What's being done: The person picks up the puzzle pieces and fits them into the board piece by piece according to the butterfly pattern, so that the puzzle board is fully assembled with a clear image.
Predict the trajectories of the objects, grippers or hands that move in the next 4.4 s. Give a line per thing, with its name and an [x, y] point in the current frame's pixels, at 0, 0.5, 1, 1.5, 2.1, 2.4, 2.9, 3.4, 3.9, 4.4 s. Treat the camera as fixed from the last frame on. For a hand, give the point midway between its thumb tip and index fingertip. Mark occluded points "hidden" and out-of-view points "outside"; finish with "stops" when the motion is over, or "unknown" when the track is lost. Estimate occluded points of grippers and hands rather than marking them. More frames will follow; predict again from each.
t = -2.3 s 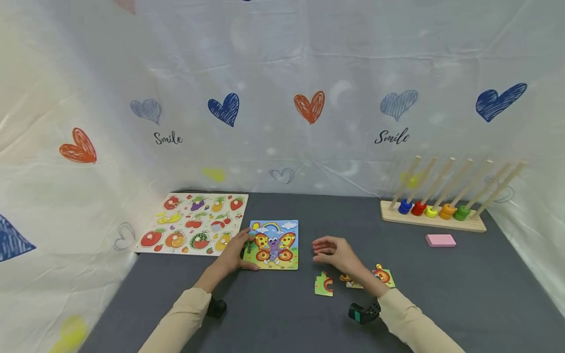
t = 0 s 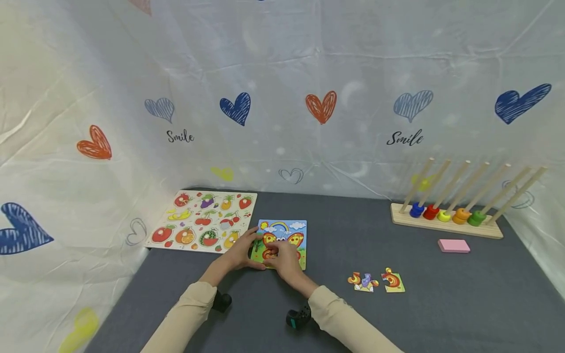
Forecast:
puzzle piece with purple butterfly body: [363, 281] [363, 281] [363, 281] [363, 281] [363, 281] [365, 282] [365, 281] [347, 271] [310, 260] [287, 253]
right hand: [262, 253] [261, 252] [266, 249] [314, 249] [365, 273] [367, 281] [365, 282] [350, 268] [315, 257] [291, 253]

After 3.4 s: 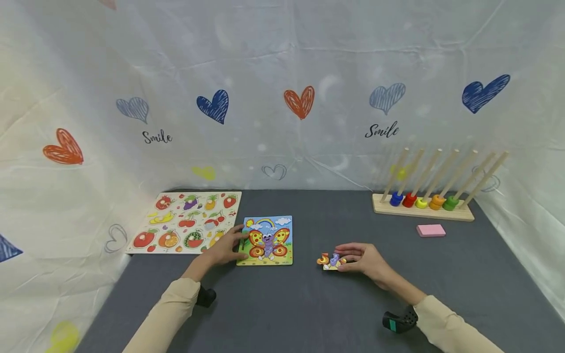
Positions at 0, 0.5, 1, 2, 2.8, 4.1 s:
puzzle piece with purple butterfly body: [332, 262] [296, 253] [273, 249] [268, 251] [267, 253] [265, 257]
right hand: [335, 259] [301, 251] [277, 248] [266, 251] [262, 249] [377, 259]

